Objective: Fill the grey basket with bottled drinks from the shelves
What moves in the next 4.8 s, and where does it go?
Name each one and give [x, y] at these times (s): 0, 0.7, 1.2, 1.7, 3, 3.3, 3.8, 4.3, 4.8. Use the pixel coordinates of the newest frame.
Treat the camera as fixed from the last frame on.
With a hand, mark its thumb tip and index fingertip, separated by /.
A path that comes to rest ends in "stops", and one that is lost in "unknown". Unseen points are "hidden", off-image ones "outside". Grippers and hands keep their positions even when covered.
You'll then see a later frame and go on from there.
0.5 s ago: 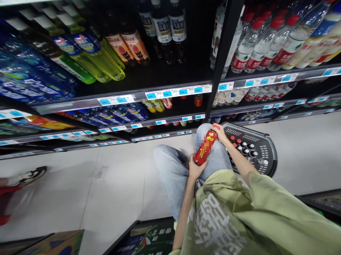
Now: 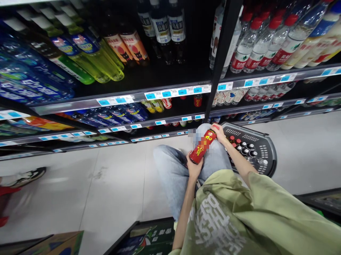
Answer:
red-labelled herbal tea bottle: [204, 147] [204, 147] [205, 147] [204, 147] [204, 147] [204, 148] [205, 150] [208, 153] [208, 153]
left hand: [202, 158]/[192, 151] [203, 159]/[195, 153] [200, 158]/[198, 158] [204, 159]/[194, 152] [202, 158]/[197, 156] [203, 159]/[196, 155] [208, 169]/[199, 163] [217, 175]/[206, 167] [217, 175]/[205, 164]
right hand: [210, 126]/[212, 130] [209, 126]/[213, 131] [209, 127]/[213, 131] [210, 126]/[214, 131] [209, 126]/[214, 131] [210, 126]/[213, 131] [203, 127]/[208, 131] [198, 132]/[202, 136] [197, 132]/[202, 135]

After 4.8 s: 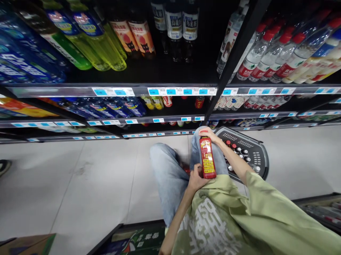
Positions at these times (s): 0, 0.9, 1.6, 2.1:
red-labelled herbal tea bottle: [207, 157] [197, 150] stops
left hand: [214, 179]/[203, 167] [184, 165]/[200, 168] [184, 164]/[201, 174] [191, 159]/[191, 155]
right hand: [198, 134]/[202, 138] [203, 124]/[202, 131] [201, 126]/[203, 132] [204, 125]/[205, 130]

